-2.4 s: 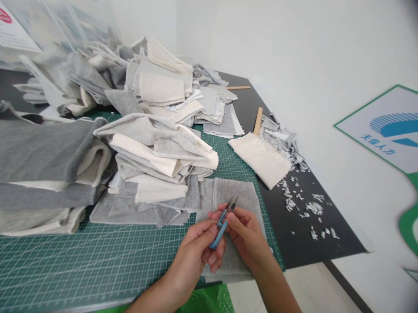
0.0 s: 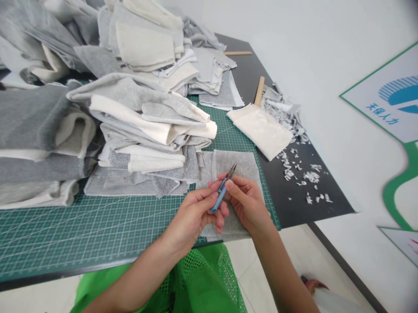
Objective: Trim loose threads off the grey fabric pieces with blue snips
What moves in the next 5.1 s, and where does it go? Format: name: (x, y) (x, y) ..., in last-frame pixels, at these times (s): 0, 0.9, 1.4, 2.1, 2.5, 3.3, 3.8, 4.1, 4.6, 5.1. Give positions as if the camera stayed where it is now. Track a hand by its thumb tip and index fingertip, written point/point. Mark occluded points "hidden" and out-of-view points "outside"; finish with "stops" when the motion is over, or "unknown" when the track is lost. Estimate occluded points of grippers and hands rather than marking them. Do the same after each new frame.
blue thread snips: (223, 189) (223, 190) (224, 189) (178, 205) (143, 260) (147, 258) (172, 233) (187, 220) (198, 218) (199, 218)
left hand: (223, 193)/(229, 201) (224, 193)/(231, 202) (224, 193)/(230, 204) (177, 217)/(186, 205) (149, 258)/(165, 260) (173, 264)/(175, 251) (188, 243)/(192, 227) (195, 232)/(197, 223) (202, 227)/(199, 218) (199, 224)/(204, 214)
right hand: (227, 182)/(220, 178) (227, 183)/(220, 181) (227, 183)/(219, 176) (228, 248)/(224, 229) (225, 243)/(219, 235) (231, 236)/(225, 229) (229, 234)/(223, 227) (235, 231)/(231, 221) (211, 248)/(213, 233) (217, 230)/(211, 229)

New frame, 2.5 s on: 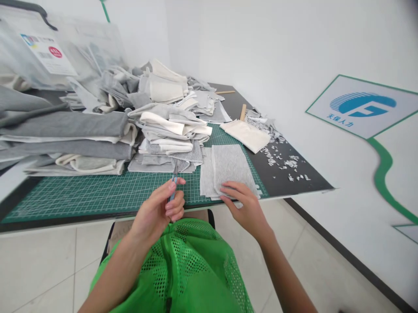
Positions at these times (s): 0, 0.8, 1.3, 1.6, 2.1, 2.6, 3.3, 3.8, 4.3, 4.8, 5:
blue thread snips: (174, 183) (177, 179) (188, 185) (196, 184) (204, 185) (204, 185) (205, 181) (204, 182) (201, 181) stops
left hand: (178, 183)/(186, 185) (191, 181)/(191, 184) (198, 190)/(200, 182) (202, 192)/(203, 187) (207, 189)/(205, 187) (205, 187)/(208, 182) (211, 184)/(208, 185) (211, 185)/(210, 183) (208, 182)/(208, 179) stops
right hand: (224, 198)/(219, 192) (228, 191)/(223, 186) (226, 190)/(221, 186) (230, 187)/(227, 180) (214, 201)/(215, 191) (217, 189)/(213, 190) (215, 191)/(215, 187) (219, 185)/(215, 186) stops

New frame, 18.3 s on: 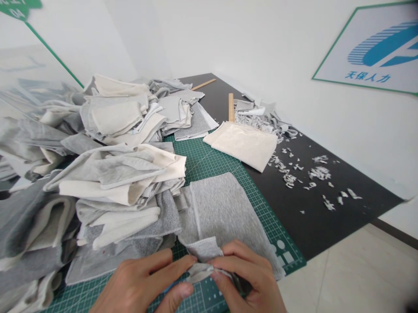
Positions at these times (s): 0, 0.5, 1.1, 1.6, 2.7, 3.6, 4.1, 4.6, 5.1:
blue thread snips: hidden (179, 278) (180, 281) (187, 282) (191, 278) (188, 276) (183, 284) (177, 265) (184, 264)
grey fabric piece: (228, 224) (227, 224) (227, 224) (228, 224) (227, 223) (227, 223) (225, 222) (227, 219) (222, 216)
right hand: (217, 269)/(207, 274) (216, 270)/(207, 274) (217, 272)/(206, 274) (219, 271)/(210, 280) (218, 268)/(211, 279) (218, 269)/(211, 278) (218, 267)/(214, 278) (215, 263)/(210, 267) (206, 268)/(211, 276)

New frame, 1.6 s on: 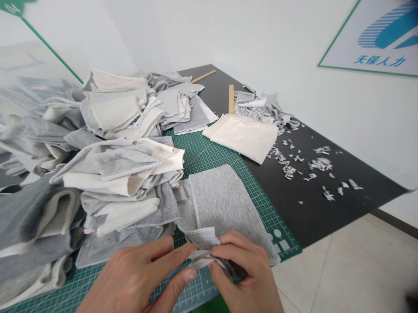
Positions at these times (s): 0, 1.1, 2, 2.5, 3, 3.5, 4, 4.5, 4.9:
blue thread snips: (183, 265) (187, 262) (185, 260) (180, 267) (175, 251) (181, 249) (170, 253) (158, 253) (156, 262)
grey fabric piece: (225, 214) (224, 213) (224, 213) (222, 211) (224, 209) (218, 205) (220, 219) (217, 227) (216, 231)
left hand: (193, 271)/(199, 250) (190, 266)/(198, 249) (189, 265)/(197, 249) (180, 267)/(193, 251) (192, 256)/(190, 230) (200, 246)/(193, 265) (191, 250)/(193, 271) (182, 252)/(181, 276) (181, 265)/(186, 282)
right hand: (216, 257)/(206, 264) (215, 253)/(208, 264) (214, 254)/(208, 262) (214, 252)/(210, 263) (211, 249)/(206, 252) (202, 253)/(206, 260) (237, 302)/(234, 300) (196, 288)/(194, 281) (184, 268)/(189, 270)

